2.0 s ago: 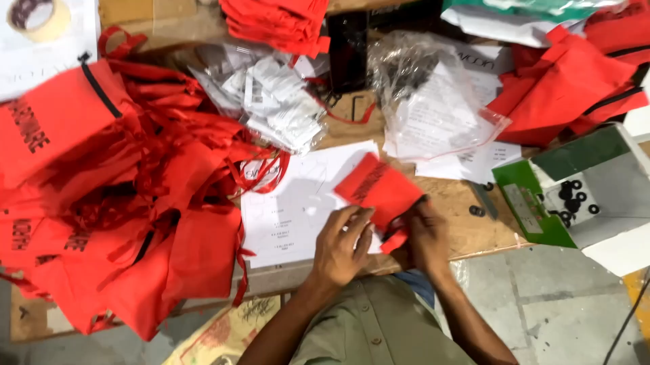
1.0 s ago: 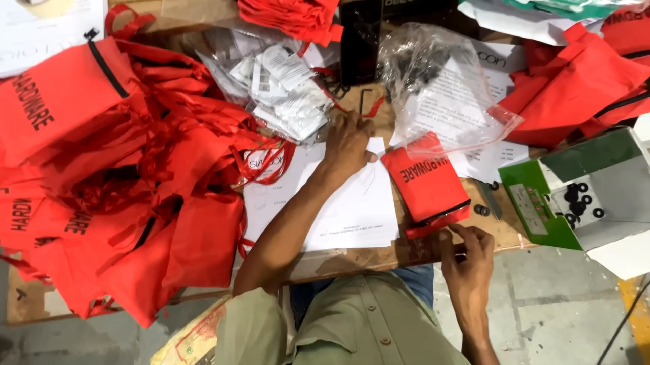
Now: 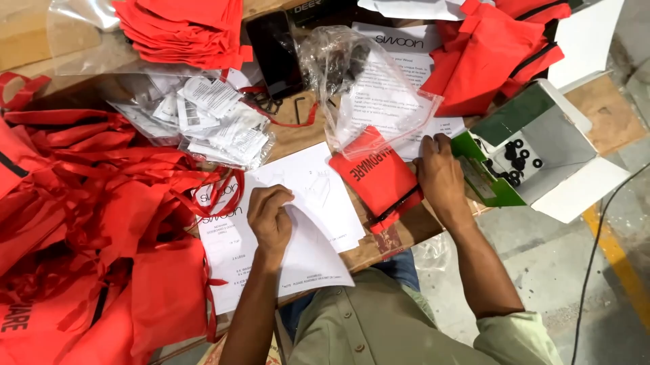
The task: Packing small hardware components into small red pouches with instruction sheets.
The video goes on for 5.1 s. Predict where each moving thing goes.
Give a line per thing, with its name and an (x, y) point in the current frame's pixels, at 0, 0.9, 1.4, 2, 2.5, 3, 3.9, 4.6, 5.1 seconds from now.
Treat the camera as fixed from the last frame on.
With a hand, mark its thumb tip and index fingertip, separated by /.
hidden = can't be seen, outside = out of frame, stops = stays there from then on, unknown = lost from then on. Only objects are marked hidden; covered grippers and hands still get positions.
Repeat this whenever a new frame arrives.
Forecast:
small red HARDWARE pouch: (376, 177) (376, 177) (376, 177) (376, 177) (376, 177) (363, 183) (329, 187) stops
white assembly diagram sheet: (300, 248) (303, 243) (310, 243) (304, 246) (302, 246) (297, 238) (296, 236) (291, 237) (289, 238)
left hand: (279, 201)/(289, 193) (288, 200)/(299, 192) (287, 197)/(299, 186) (287, 198)/(299, 188) (286, 198)/(298, 187) (320, 203)/(334, 198) (330, 205)/(333, 202) stops
right hand: (419, 159)/(425, 140) (417, 160)/(433, 132) (419, 156)/(425, 136) (425, 147)/(422, 143) (394, 116)/(395, 103) (362, 150)/(356, 136) (424, 148)/(419, 138) (423, 147)/(421, 142) (433, 139)/(431, 135)

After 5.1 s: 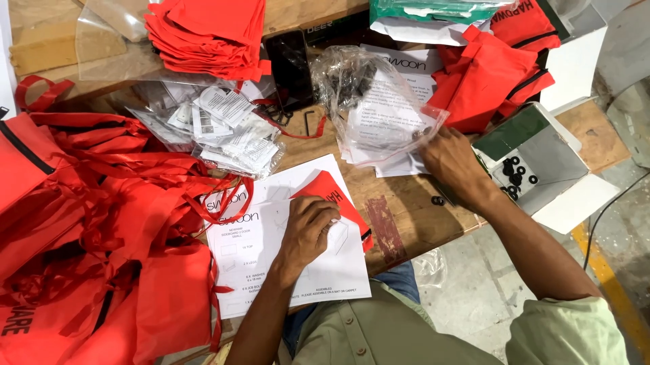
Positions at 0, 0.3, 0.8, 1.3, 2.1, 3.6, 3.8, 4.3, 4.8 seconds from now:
white assembly diagram sheet: (300, 248) (298, 252) (298, 255) (288, 268) (289, 235) (317, 174) (323, 181) (332, 180) (318, 170)
white care instruction sheet: (396, 109) (392, 110) (390, 116) (340, 192) (351, 254) (339, 176) (347, 189) (360, 196) (324, 168)
left hand: (334, 220)/(336, 216) (334, 220)/(335, 215) (332, 221)/(335, 215) (249, 223)/(256, 223) (338, 185)/(338, 184) (250, 192)/(230, 181) (254, 206)/(225, 190) (241, 201)/(237, 189) (311, 219)/(329, 204)
right hand: (429, 159)/(427, 155) (425, 156)/(406, 143) (398, 159)/(389, 151) (376, 255)/(344, 248) (389, 255)/(373, 251) (378, 174)/(383, 157) (383, 181)/(396, 150) (414, 167)/(409, 163) (327, 219)/(328, 190)

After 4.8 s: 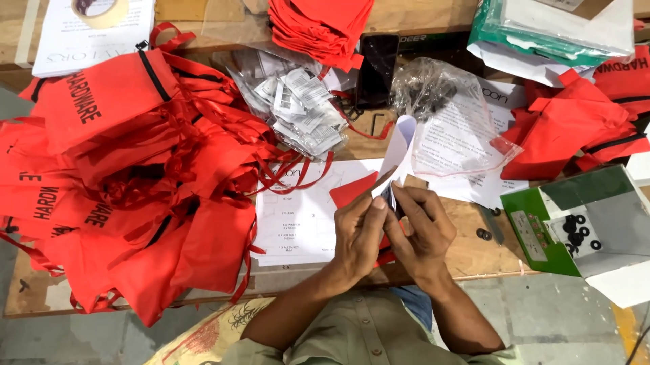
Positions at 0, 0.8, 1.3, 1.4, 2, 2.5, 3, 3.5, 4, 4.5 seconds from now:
white assembly diagram sheet: (394, 162) (399, 218) (388, 222) (395, 216) (379, 223) (380, 252) (355, 208) (388, 215) (399, 220) (390, 192)
white care instruction sheet: (400, 162) (399, 218) (388, 222) (395, 216) (379, 223) (380, 252) (355, 208) (388, 215) (399, 220) (390, 192)
left hand: (376, 202)/(394, 196) (357, 185)/(361, 173) (368, 191)/(364, 165) (360, 190)/(371, 180) (352, 195)/(377, 182) (399, 220)/(398, 190) (314, 207)/(316, 205) (352, 220)/(368, 209) (363, 209)/(369, 208) (359, 202)/(364, 184)
right hand: (388, 209)/(398, 183) (424, 207)/(441, 175) (422, 202)/(419, 197) (424, 212)/(425, 199) (405, 213)/(413, 192) (402, 219)/(400, 206) (417, 234)/(416, 226) (411, 230)/(415, 211) (419, 216)/(418, 205) (399, 255)/(390, 232)

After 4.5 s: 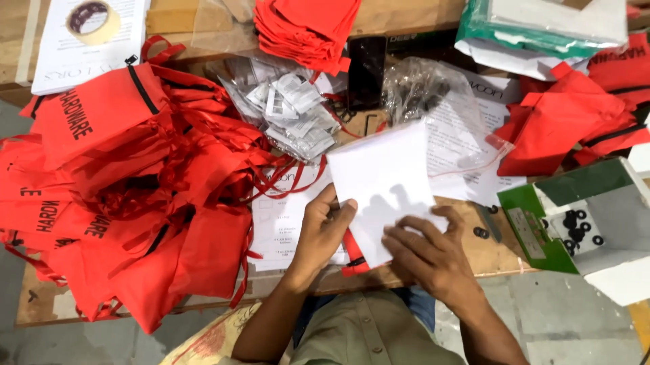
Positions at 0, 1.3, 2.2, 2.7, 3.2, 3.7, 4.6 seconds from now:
small red HARDWARE pouch: (353, 243) (353, 243) (353, 243) (353, 243) (353, 243) (353, 243) (368, 213)
white assembly diagram sheet: (386, 193) (405, 248) (412, 234) (403, 256) (395, 261) (403, 268) (438, 259)
white care instruction sheet: (386, 193) (405, 248) (412, 234) (403, 256) (395, 261) (403, 268) (438, 259)
left hand: (355, 204)/(361, 186) (393, 236)/(393, 224) (382, 231)/(379, 216) (374, 236)/(367, 241) (397, 251)/(387, 251) (396, 277)/(400, 259) (375, 255)/(373, 241)
right hand: (396, 256)/(386, 233) (403, 224)/(402, 212) (446, 210)/(445, 210) (434, 214)/(434, 217) (403, 252)/(398, 237) (414, 267)/(416, 250) (453, 269)/(449, 262)

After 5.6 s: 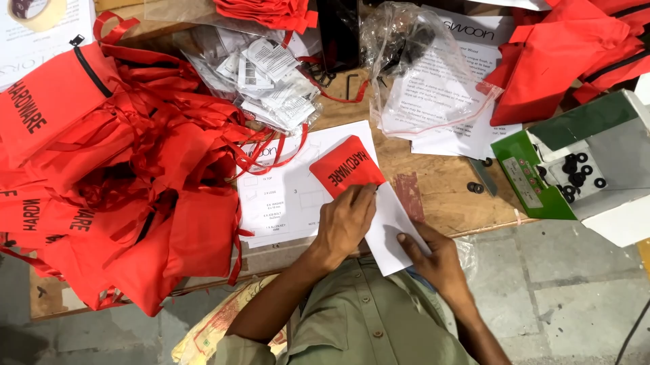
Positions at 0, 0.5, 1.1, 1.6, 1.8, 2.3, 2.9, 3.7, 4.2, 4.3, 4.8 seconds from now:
small red HARDWARE pouch: (350, 177) (356, 182) (352, 173) (358, 172) (359, 170) (359, 179) (364, 185) (379, 194) (373, 184) stops
white assembly diagram sheet: (394, 231) (469, 218) (389, 232) (381, 238) (387, 233) (395, 226) (411, 222) (412, 210) (387, 201) (387, 200) (392, 209)
white care instruction sheet: (394, 231) (469, 218) (389, 232) (381, 238) (387, 233) (395, 226) (411, 222) (412, 210) (387, 201) (387, 200) (392, 209)
left hand: (372, 198)/(373, 185) (366, 182)/(363, 174) (377, 190)/(376, 184) (369, 212)/(378, 192) (369, 212)/(369, 197) (375, 230)/(375, 210) (384, 239)/(389, 217) (403, 216)/(404, 211) (380, 187)/(380, 183) (379, 186)/(378, 180) (376, 215)/(386, 192)
right hand: (402, 237)/(401, 222) (495, 229)/(514, 210) (393, 217)/(394, 210) (389, 206)/(392, 204) (388, 199)/(395, 202) (400, 194)/(413, 178) (419, 226)/(418, 233) (402, 224)/(401, 225) (389, 226)/(395, 221) (390, 229)/(393, 224) (405, 239)/(390, 222)

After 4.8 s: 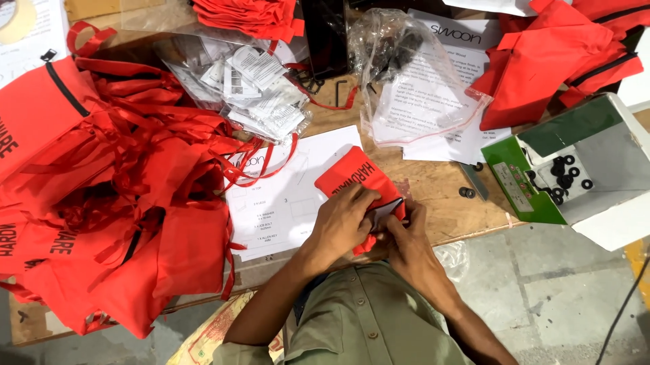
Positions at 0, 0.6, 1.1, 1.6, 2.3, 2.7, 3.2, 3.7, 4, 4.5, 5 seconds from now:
small red HARDWARE pouch: (361, 192) (357, 190) (354, 190) (351, 199) (349, 193) (353, 196) (364, 199) (362, 195) (355, 195) (317, 197) (324, 200)
left hand: (366, 219)/(375, 195) (373, 231)/(382, 183) (352, 201)/(357, 184) (350, 223)/(361, 190) (334, 197)/(344, 177) (338, 194)/(346, 169) (362, 200)/(361, 176) (351, 190)/(352, 182) (345, 193)/(345, 186) (312, 212)/(309, 191) (317, 210)/(316, 183)
right hand: (396, 241)/(380, 225) (407, 232)/(400, 219) (399, 237)/(382, 220) (392, 222)/(377, 209) (379, 231)/(368, 212) (371, 226)/(357, 211) (387, 223)/(376, 203) (384, 227)/(372, 206) (377, 233)/(362, 205) (359, 229)/(336, 208) (373, 236)/(343, 217)

